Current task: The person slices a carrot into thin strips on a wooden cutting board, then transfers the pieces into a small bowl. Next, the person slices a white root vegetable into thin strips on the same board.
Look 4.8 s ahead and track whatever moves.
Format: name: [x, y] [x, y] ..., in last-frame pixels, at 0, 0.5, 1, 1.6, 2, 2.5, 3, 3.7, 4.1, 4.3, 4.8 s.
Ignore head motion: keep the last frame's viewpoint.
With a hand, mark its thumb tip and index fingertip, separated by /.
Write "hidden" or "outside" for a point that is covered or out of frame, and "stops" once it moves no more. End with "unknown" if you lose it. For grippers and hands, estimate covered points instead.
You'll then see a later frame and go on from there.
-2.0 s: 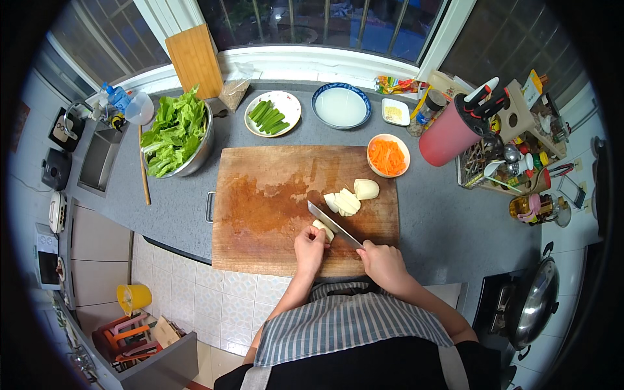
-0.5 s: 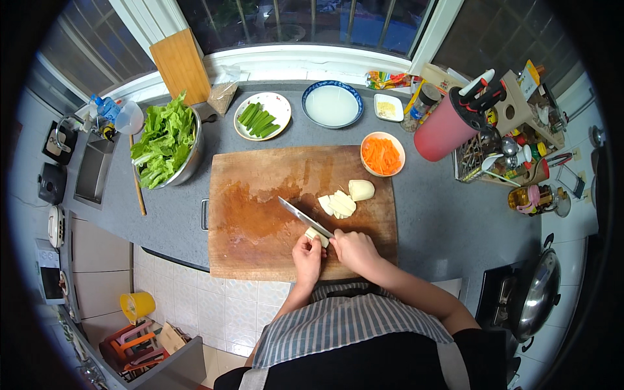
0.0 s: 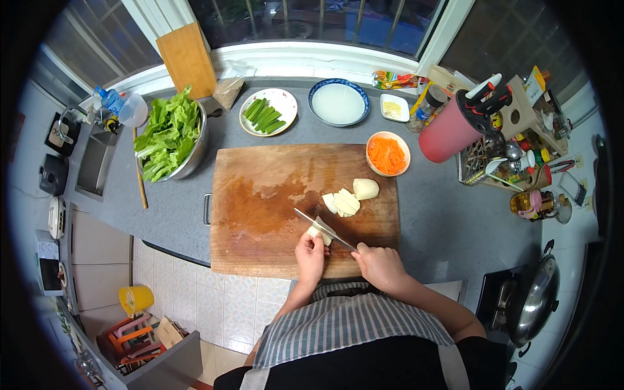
steel cleaver: [322, 228] [320, 228] [321, 229] [306, 217] [318, 221] [324, 231] [314, 222] [320, 227] [311, 222] [324, 210] [363, 206]
left hand: [318, 232]/[324, 235] [320, 234]/[325, 237] [317, 231]/[322, 236] [325, 239]/[328, 243] [322, 237]/[326, 239] [324, 237]/[328, 238] [324, 238]/[325, 243] [324, 237]/[327, 242] [325, 239]/[326, 244] [321, 234]/[325, 238] [319, 230]/[325, 218]
right hand: [354, 254]/[365, 258] [352, 253]/[364, 255] [354, 257]/[365, 258] [334, 241]/[344, 241] [349, 248]/[358, 249] [357, 256]/[368, 259] [345, 248]/[354, 249] [350, 254]/[359, 255] [338, 249]/[347, 250] [349, 237]/[357, 240] [380, 237]/[385, 241]

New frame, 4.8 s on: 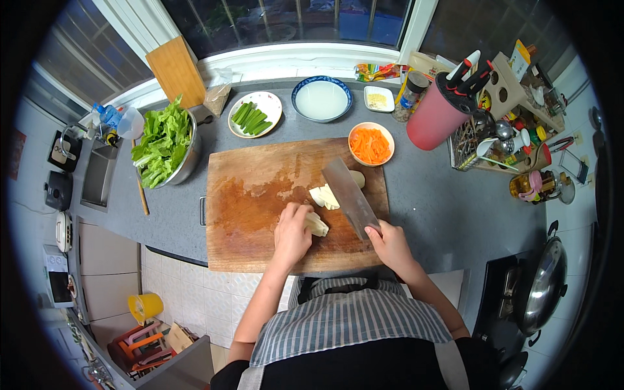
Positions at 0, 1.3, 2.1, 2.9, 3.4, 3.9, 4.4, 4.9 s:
steel cleaver: [349, 197] [342, 207] [313, 233] [303, 237] [303, 236] [304, 236] [298, 237] [291, 236]
peeled white root vegetable piece: [315, 224] [315, 221] [301, 221] stops
left hand: [308, 224]/[312, 212] [308, 220]/[313, 206] [276, 230]/[275, 227] [296, 240]/[279, 237] [297, 240]/[282, 233] [285, 232]/[278, 233] [285, 236]/[289, 246] [284, 236]/[291, 247]
right hand: [367, 228]/[374, 232] [362, 235]/[370, 239] [341, 252]/[349, 253] [333, 256]/[342, 257] [334, 256]/[343, 257] [334, 256]/[343, 256] [328, 257]/[337, 257] [324, 254]/[333, 254]

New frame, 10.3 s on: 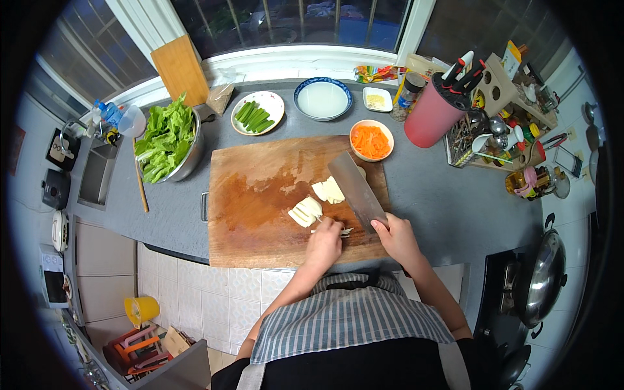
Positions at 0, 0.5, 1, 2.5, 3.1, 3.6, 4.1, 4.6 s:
steel cleaver: [356, 190] [359, 195] [339, 208] [330, 218] [316, 213] [318, 215] [314, 208] [308, 206]
peeled white root vegetable piece: [306, 212] [306, 205] [305, 215] [312, 223] stops
left hand: [332, 235]/[336, 226] [314, 215]/[301, 192] [310, 223]/[298, 200] [310, 223]/[308, 229] stops
right hand: [374, 221]/[379, 222] [376, 226]/[382, 226] [362, 234]/[371, 238] [358, 244]/[367, 246] [340, 237]/[349, 239] [344, 240]/[353, 242] [339, 234]/[348, 235] [331, 232]/[341, 234]

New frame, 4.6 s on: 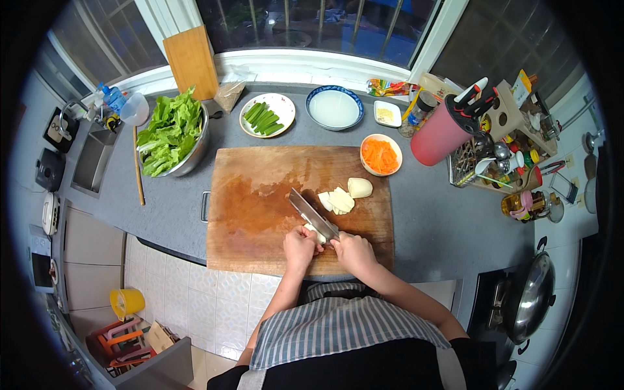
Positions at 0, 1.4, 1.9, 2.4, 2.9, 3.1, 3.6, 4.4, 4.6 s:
steel cleaver: [312, 214] [308, 211] [315, 224] [308, 223] [317, 223] [318, 229] [311, 223] [307, 218] [312, 225]
right hand: [334, 242]/[343, 244] [331, 239]/[339, 241] [340, 248]/[349, 248] [333, 246]/[343, 248] [342, 248]/[351, 251] [342, 254]/[351, 256] [333, 246]/[342, 249] [330, 246]/[340, 247] [337, 249]/[347, 251]

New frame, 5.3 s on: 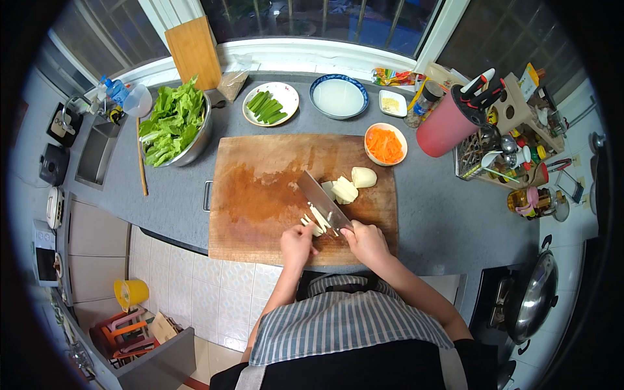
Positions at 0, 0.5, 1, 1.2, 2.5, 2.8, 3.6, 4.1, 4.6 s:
steel cleaver: [323, 201] [311, 218] [309, 220] [304, 211] [315, 213] [312, 220] [370, 190] [380, 190] [346, 217]
peeled white root vegetable piece: [318, 220] [324, 216] [324, 216] [324, 215] [324, 215] [325, 216] [345, 219] [338, 219] [338, 219]
small stack of white root slices: [328, 188] [328, 188] [328, 188] [328, 188] [328, 188] [328, 188] [328, 188] [331, 185] [291, 195]
left hand: [307, 221]/[310, 236] [310, 228]/[314, 240] [311, 229]/[314, 239] [312, 229]/[314, 239] [305, 230]/[306, 238] [306, 230]/[306, 238] [329, 204]/[323, 204] [331, 187]/[326, 183] [285, 199]/[282, 197]
right hand: [342, 230]/[351, 232] [335, 243]/[345, 246] [335, 245]/[345, 247] [330, 239]/[340, 241] [341, 238]/[350, 239] [339, 245]/[348, 246] [382, 222]/[385, 225] [390, 224]/[393, 225] [368, 241]/[374, 244]

